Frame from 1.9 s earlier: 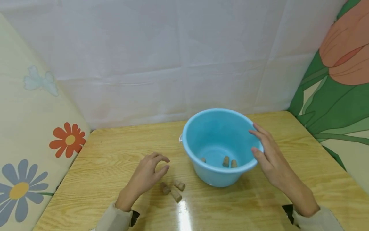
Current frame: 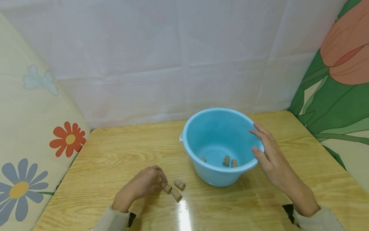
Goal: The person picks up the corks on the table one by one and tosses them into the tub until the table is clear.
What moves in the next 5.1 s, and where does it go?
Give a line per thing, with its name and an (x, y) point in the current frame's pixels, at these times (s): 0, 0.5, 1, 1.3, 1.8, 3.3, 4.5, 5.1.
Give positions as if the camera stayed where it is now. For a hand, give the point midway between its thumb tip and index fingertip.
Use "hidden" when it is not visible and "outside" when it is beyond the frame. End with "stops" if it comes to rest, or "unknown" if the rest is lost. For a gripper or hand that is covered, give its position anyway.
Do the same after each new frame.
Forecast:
brown cork: (166, 187) (170, 177) (169, 161) (168, 151) (170, 142) (202, 138) hidden (220, 163)
left hand: (165, 189) (168, 179) (166, 165) (164, 155) (167, 146) (199, 142) (202, 145) (199, 144)

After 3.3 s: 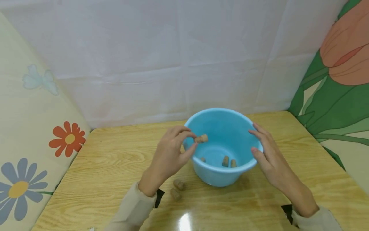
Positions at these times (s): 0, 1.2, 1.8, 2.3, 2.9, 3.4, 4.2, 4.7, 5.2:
brown cork: (201, 139) hidden (219, 163) stops
left hand: (198, 142) (201, 145) (198, 144) (184, 142) (178, 156) (176, 161) (176, 175) (178, 181) (177, 185)

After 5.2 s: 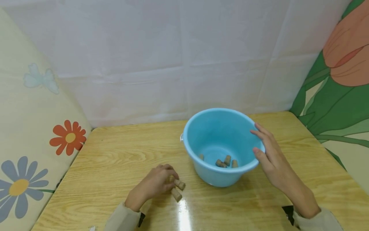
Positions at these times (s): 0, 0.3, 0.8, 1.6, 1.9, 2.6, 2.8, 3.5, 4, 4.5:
brown cork: (180, 184) (179, 185) (181, 176) (177, 159) (174, 152) (176, 142) (182, 141) (200, 137) (204, 137) (205, 138)
left hand: (178, 185) (178, 185) (179, 178) (173, 163) (170, 156) (173, 146) (179, 145) (196, 141) (201, 141) (202, 141)

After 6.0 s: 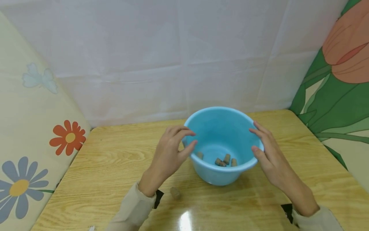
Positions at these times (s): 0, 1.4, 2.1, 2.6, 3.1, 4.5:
left hand: (197, 140) (176, 151) (174, 164) (174, 170) (175, 176) (174, 192)

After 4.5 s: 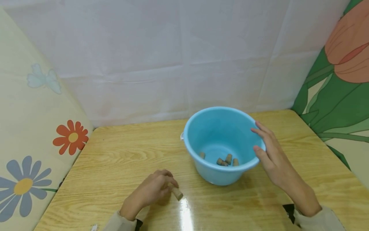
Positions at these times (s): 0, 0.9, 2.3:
brown cork: (177, 192) (177, 183) (173, 145)
left hand: (176, 191) (176, 184) (169, 150)

